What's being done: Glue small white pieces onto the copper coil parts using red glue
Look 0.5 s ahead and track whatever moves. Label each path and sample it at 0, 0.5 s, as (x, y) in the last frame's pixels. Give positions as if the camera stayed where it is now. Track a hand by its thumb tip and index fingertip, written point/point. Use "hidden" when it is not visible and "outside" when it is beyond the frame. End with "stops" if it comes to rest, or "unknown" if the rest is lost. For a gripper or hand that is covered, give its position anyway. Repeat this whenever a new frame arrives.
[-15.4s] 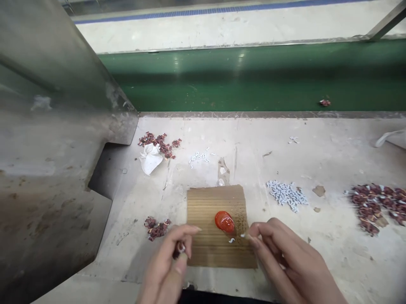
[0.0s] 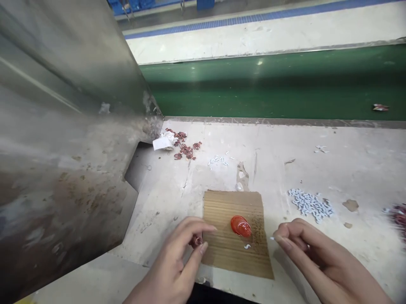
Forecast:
copper coil part: (197, 241) (171, 249)
small white piece: (273, 238) (254, 230)
left hand: (200, 242)/(216, 236) (188, 241)/(194, 223)
right hand: (276, 240)/(278, 251) (258, 230)/(258, 241)

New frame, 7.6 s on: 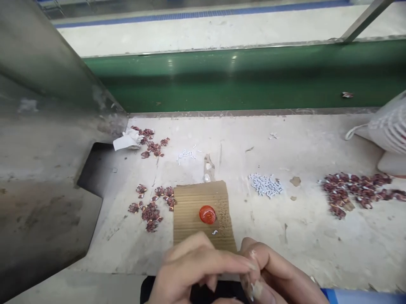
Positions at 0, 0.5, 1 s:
left hand: outside/(252, 271) outside/(229, 289) (173, 250)/(175, 243)

